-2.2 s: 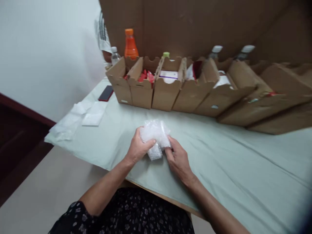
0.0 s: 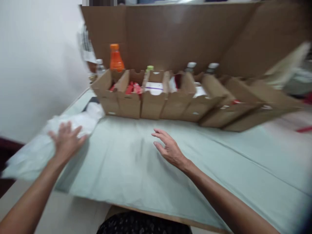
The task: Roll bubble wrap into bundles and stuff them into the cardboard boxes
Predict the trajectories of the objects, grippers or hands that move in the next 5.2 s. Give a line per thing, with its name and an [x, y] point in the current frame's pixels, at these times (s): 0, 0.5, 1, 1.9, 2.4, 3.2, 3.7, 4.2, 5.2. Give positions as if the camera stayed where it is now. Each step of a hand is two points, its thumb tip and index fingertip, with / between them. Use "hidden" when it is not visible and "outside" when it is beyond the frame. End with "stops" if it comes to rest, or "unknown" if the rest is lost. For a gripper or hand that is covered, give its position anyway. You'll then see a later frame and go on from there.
cardboard box with white carton: [263, 107] [265, 120] [265, 130] [203, 140] [214, 142] [201, 120] [205, 118] [198, 115] [192, 120]
left hand: [83, 134]/[83, 127] [128, 158]/[132, 147] [139, 160]/[139, 153] [152, 159]/[154, 145] [165, 157]/[167, 143] [171, 131]/[169, 119] [171, 135]/[167, 118] [165, 130]/[163, 116] unknown

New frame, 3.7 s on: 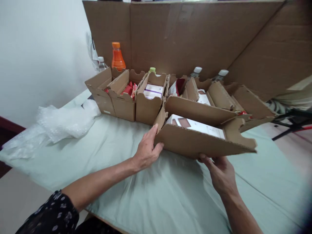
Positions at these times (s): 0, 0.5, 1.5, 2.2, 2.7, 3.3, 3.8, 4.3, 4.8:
cardboard box with white carton: [200, 132] [192, 127] [187, 133] stops
bubble wrap sheet: hidden hidden hidden [171, 211] [154, 192] [147, 196] [159, 214] [159, 218] [157, 196]
left hand: [161, 144]/[160, 125] [156, 138]/[157, 122] unknown
right hand: [201, 153]/[205, 153] [193, 150]/[199, 147] [202, 168]/[207, 160] [221, 195]/[223, 193] [199, 201]/[201, 213] [201, 208]/[193, 208] [206, 233]/outside [201, 222]/[212, 195] [204, 201]/[205, 210]

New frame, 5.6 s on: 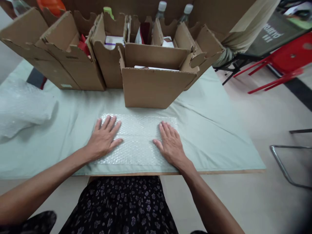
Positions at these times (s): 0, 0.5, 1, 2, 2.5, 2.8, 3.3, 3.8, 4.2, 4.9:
left hand: [123, 138]/[121, 123] [122, 126]/[121, 115] [124, 128]/[123, 117] [136, 143]/[137, 128] [92, 125]/[88, 114] [52, 153]/[43, 143] [107, 141]/[106, 126] [93, 153]/[90, 135] [115, 163]/[118, 144] [102, 135]/[99, 136]
right hand: [153, 139]/[158, 125] [175, 108]/[180, 101] [271, 151]/[267, 136] [210, 125]/[217, 126] [206, 126]/[203, 127] unknown

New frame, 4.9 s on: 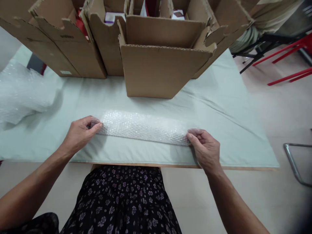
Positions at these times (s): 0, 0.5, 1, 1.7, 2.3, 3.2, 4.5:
bubble wrap sheet: [144, 127] [140, 126] [139, 130] [120, 125] [105, 122] [108, 114] [108, 122]
left hand: [102, 124]/[100, 126] [102, 123]/[96, 114] [97, 120]/[92, 124] [106, 86]/[109, 81] [107, 151]/[117, 135] [111, 135]/[116, 130] [109, 144]/[109, 138]
right hand: [187, 133]/[188, 131] [180, 129]/[185, 121] [179, 132]/[183, 134] [132, 151]/[129, 135] [128, 146]/[124, 146] [129, 139]/[120, 134] [123, 139]/[119, 136]

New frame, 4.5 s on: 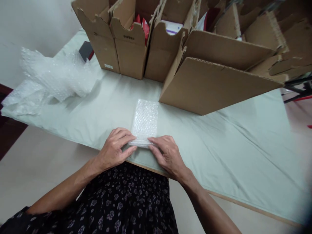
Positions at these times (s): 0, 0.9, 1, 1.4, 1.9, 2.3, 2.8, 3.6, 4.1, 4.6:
bubble wrap sheet: [145, 125] [144, 126] [144, 125] [141, 140] [156, 151] [165, 158] [174, 120] [186, 69] [188, 66] [187, 65]
left hand: [136, 145]/[137, 139] [136, 129]/[134, 124] [132, 130]/[129, 120] [142, 138]/[144, 133] [157, 158]/[160, 148] [159, 157]/[162, 150] [184, 68]/[196, 66] [186, 66]/[199, 65] [185, 66]/[201, 60] [187, 88]/[183, 70]
right hand: [149, 144]/[145, 140] [145, 144]/[144, 135] [148, 139]/[145, 132] [149, 144]/[145, 142] [159, 144]/[161, 143] [178, 154]/[177, 154] unknown

